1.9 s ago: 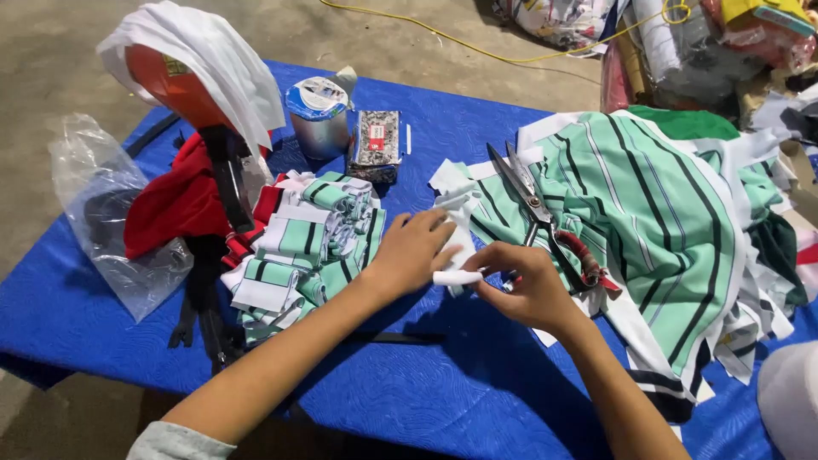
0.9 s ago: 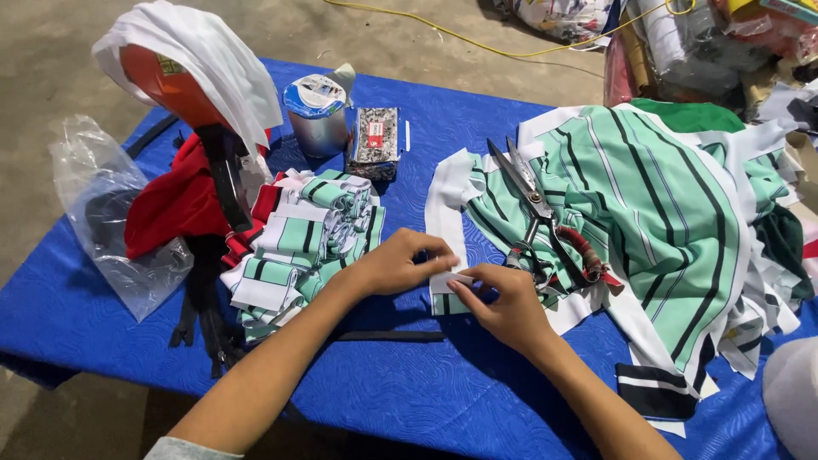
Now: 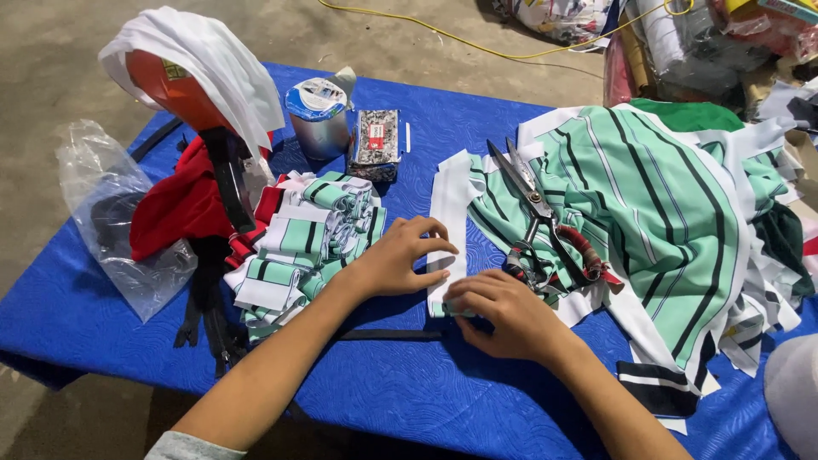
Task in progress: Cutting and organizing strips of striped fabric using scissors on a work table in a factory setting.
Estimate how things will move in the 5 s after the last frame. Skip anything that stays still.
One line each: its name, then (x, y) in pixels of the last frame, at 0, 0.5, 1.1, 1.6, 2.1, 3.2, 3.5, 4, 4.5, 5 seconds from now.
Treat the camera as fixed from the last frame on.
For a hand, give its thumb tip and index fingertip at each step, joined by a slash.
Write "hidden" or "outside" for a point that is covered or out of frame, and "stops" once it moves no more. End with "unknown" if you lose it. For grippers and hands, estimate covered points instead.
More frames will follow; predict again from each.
mint striped fabric strip with white backing: (446, 256) (444, 263) (444, 260) (444, 260) (444, 263) (445, 263) (445, 264) (446, 257) (445, 270) (445, 273)
left hand: (448, 277)/(450, 258) (445, 243)/(454, 264) (440, 260)/(431, 252) (446, 269)/(441, 247) (448, 252)/(456, 247) (448, 245)/(441, 255) (453, 259)/(449, 252) (443, 263)/(438, 253) (452, 246)/(439, 266) (449, 268)/(449, 257)
right hand: (455, 320)/(458, 318) (458, 283)/(453, 276) (442, 311)/(445, 286) (444, 318)/(451, 315) (456, 266)/(456, 263) (451, 282)/(450, 279) (456, 258)/(458, 243) (454, 291)/(453, 286) (455, 281)/(451, 279) (458, 266)/(458, 251)

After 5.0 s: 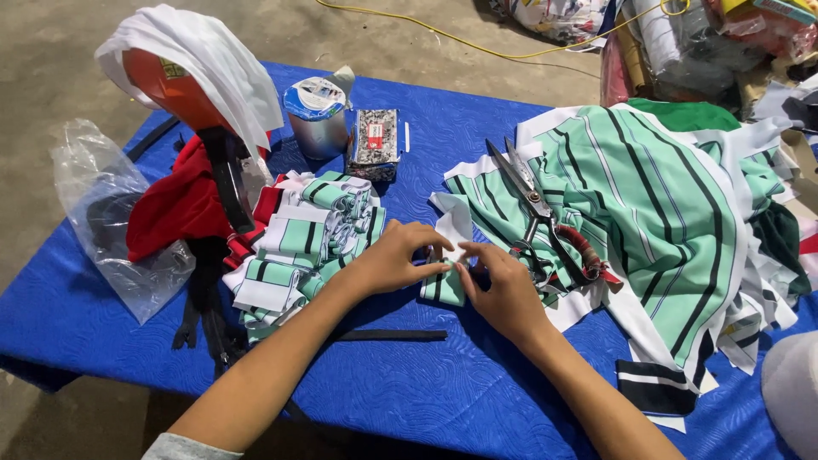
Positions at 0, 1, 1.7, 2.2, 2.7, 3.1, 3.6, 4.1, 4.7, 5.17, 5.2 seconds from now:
left hand: (450, 269)/(450, 258) (457, 260)/(459, 233) (467, 274)/(470, 227) (455, 242)/(455, 205) (450, 241)/(446, 268) (438, 296)/(449, 281) (438, 274)/(439, 264) (435, 274)/(444, 258) (443, 260)/(445, 257) (447, 261)/(434, 283) (446, 261)/(438, 281)
right hand: (458, 267)/(458, 251) (452, 320)/(452, 312) (447, 319)/(449, 317) (447, 312)/(445, 312) (458, 279)/(452, 274) (459, 284)/(454, 279) (455, 271)/(452, 259) (454, 305)/(455, 298) (456, 301)/(451, 296) (459, 279)/(449, 272) (458, 278)/(448, 272)

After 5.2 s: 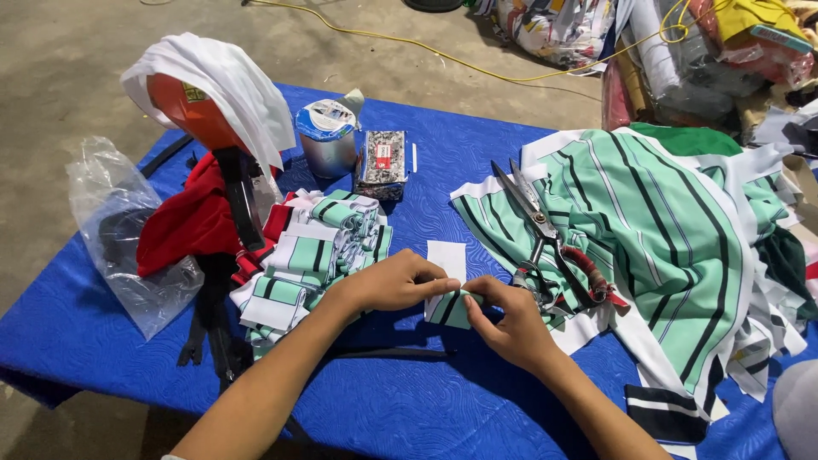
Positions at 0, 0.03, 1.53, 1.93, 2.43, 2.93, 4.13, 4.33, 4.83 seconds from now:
mint striped fabric strip with white backing: (446, 298) (446, 299) (442, 294) (443, 310) (444, 299) (445, 298) (265, 296) (274, 300) (274, 300)
left hand: (454, 281)/(441, 303) (453, 281)/(444, 302) (443, 286)/(435, 266) (451, 264)/(443, 291) (448, 296)/(439, 273) (443, 296)/(451, 277) (465, 279)/(463, 278) (466, 278)/(461, 275) (485, 291)/(495, 262)
right hand: (466, 299)/(456, 292) (465, 299)/(455, 292) (453, 316)/(455, 313) (460, 312)/(457, 306) (454, 287)/(456, 263) (457, 297)/(461, 285) (267, 292)/(278, 273) (292, 289)/(316, 265) (551, 272)/(571, 275)

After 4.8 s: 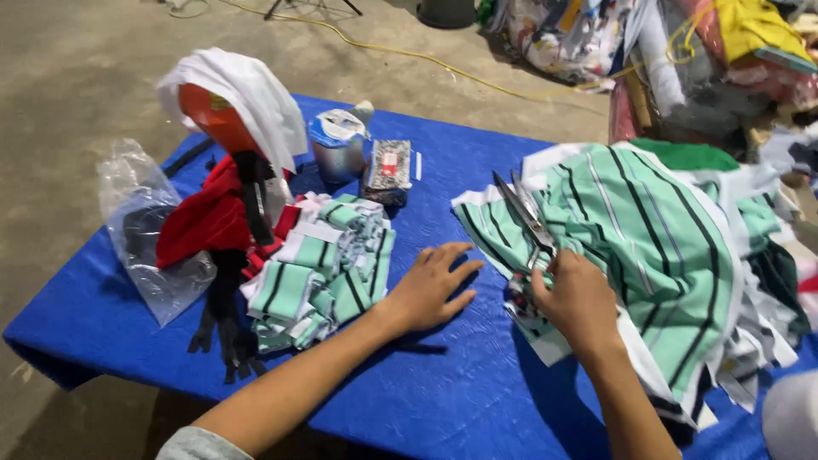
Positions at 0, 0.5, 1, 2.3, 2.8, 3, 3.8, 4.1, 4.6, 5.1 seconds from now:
large tailor scissors with cloth-wrapped handles: (543, 245) (526, 240) (536, 250) (577, 221) (567, 221) (568, 220) (586, 225) (545, 220) (510, 303) (494, 322)
large mint striped fabric piece: (626, 245) (626, 245) (607, 244) (609, 240) (606, 240) (606, 241) (608, 240) (604, 238) (598, 236) (596, 236)
left hand: (473, 292)/(481, 265) (491, 254)/(480, 223) (466, 244)/(457, 214) (485, 257)/(478, 238) (483, 283)/(472, 233) (470, 277)/(473, 238) (484, 291)/(477, 236) (449, 257)/(412, 248) (451, 244)/(439, 236) (467, 188)/(460, 173)
right hand: (535, 273)/(553, 275) (516, 281)/(542, 276) (532, 250)/(537, 283) (614, 238)/(560, 247) (591, 239)/(547, 247) (591, 243)/(543, 248) (605, 233)/(563, 247) (577, 234)/(529, 257) (568, 309)/(515, 371) (547, 353)/(501, 421)

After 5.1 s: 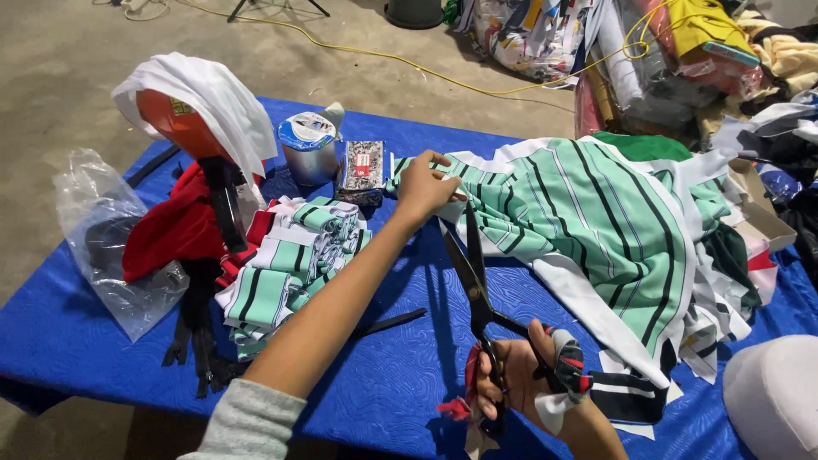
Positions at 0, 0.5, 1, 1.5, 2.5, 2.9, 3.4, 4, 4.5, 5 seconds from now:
large tailor scissors with cloth-wrapped handles: (481, 313) (474, 311) (471, 316) (480, 320) (472, 322) (471, 322) (472, 324) (473, 326) (473, 325) (474, 335)
left hand: (456, 183)/(449, 168) (430, 252)/(427, 221) (435, 256)/(444, 248) (455, 272)/(456, 248) (451, 266)/(445, 251) (453, 266)/(446, 253) (451, 267)/(446, 253) (451, 269)/(445, 252) (448, 261)/(432, 240) (432, 338)/(441, 349)
right hand: (530, 342)/(486, 408) (504, 318)/(477, 372) (498, 320)/(477, 373) (514, 327)/(480, 386) (488, 328)/(471, 381) (490, 329)/(472, 384) (490, 331)/(478, 385) (492, 334)/(480, 390) (490, 335)/(483, 388) (491, 344)/(478, 396)

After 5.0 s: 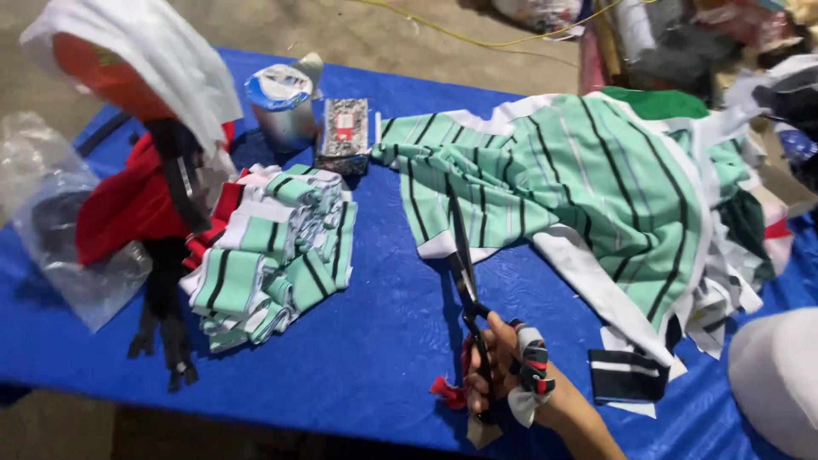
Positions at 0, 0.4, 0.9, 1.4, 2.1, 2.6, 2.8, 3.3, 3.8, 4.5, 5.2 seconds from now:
large mint striped fabric piece: (584, 195) (584, 195) (591, 185) (587, 184) (583, 184) (580, 183) stops
left hand: (416, 329)/(427, 340) (436, 264)/(432, 230) (432, 233)/(440, 225) (439, 236)/(440, 236) (436, 239)/(441, 239) (439, 241)/(442, 241) (438, 241)/(442, 240) (435, 238)/(439, 239) (430, 232)/(436, 232) stops
right hand: (489, 313)/(476, 369) (491, 303)/(476, 361) (492, 299)/(475, 358) (488, 303)/(475, 362) (483, 302)/(469, 362) (483, 301)/(471, 361) (481, 304)/(474, 364) (474, 311)/(481, 369) (478, 300)/(474, 363) (476, 302)/(478, 363) (465, 310)/(474, 367)

